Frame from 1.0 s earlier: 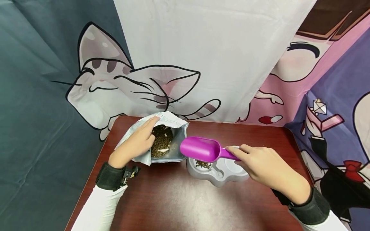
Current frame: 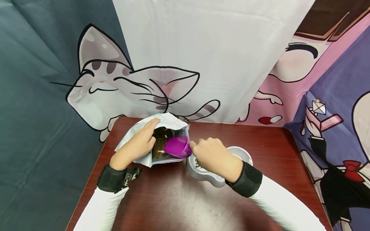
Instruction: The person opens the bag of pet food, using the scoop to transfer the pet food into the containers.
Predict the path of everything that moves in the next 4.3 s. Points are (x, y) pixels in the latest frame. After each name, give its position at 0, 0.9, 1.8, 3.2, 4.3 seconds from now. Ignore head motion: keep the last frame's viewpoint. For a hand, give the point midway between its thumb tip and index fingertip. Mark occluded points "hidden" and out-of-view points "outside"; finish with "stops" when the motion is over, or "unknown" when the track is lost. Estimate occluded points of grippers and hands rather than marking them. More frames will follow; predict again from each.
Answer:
purple plastic scoop: (183, 148) (176, 144) (170, 140) (169, 140) (182, 145)
right hand: (194, 150) (183, 149) (175, 145) (172, 143) (191, 154)

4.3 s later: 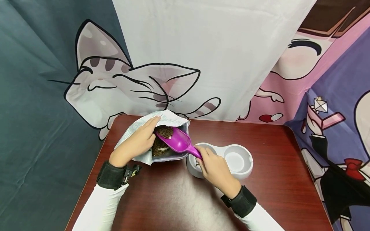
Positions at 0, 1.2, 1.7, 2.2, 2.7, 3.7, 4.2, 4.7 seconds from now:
purple plastic scoop: (182, 144) (175, 145) (171, 143) (166, 142) (168, 142) (185, 147) (186, 149) (201, 151)
right hand: (191, 153) (181, 149) (175, 146) (169, 144) (169, 144) (194, 155) (196, 158) (212, 161)

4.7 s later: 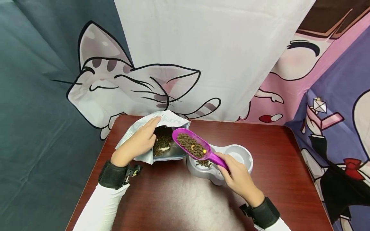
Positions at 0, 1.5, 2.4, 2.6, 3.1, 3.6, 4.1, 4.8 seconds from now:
purple plastic scoop: (201, 151) (260, 166) (258, 163) (258, 163) (258, 162) (258, 161) (259, 158) (267, 149)
right hand: (212, 160) (272, 174) (268, 167) (267, 167) (267, 165) (266, 163) (268, 159) (276, 158)

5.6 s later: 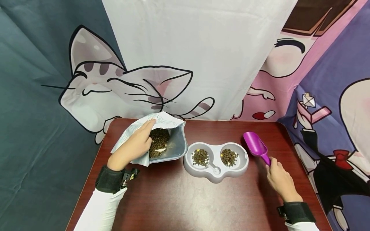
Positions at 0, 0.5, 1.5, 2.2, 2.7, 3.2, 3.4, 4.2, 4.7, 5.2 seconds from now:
purple plastic scoop: (260, 150) (261, 153) (260, 157) stops
right hand: (265, 162) (262, 167) (253, 174) (251, 175) (250, 176) (252, 175) (255, 172) (241, 142) (214, 133) (193, 125)

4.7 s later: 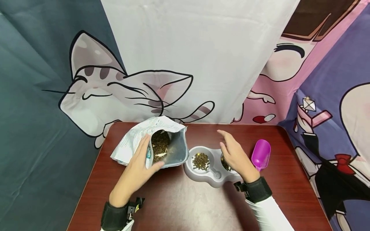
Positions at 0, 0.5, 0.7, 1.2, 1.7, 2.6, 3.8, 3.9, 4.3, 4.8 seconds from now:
teal and white pet food bag: (151, 142) (152, 143) (152, 143) (152, 144) (154, 145) (161, 148) (162, 155) stops
left hand: (152, 148) (149, 157) (149, 157) (148, 157) (139, 159) (137, 150) (133, 156) (133, 154) (129, 150) (123, 145)
right hand: (215, 136) (193, 128) (185, 125) (177, 130) (182, 128) (178, 128) (188, 148) (187, 147) (189, 145) (189, 144)

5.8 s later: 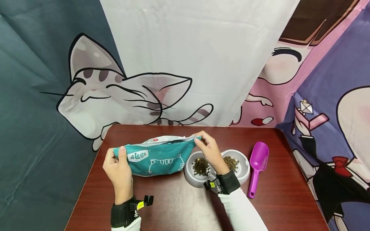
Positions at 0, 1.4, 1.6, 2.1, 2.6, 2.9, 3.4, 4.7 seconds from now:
left hand: (119, 149) (121, 153) (121, 151) (117, 147) (126, 152) (125, 152) (121, 151) (140, 156)
right hand: (189, 139) (190, 148) (189, 146) stops

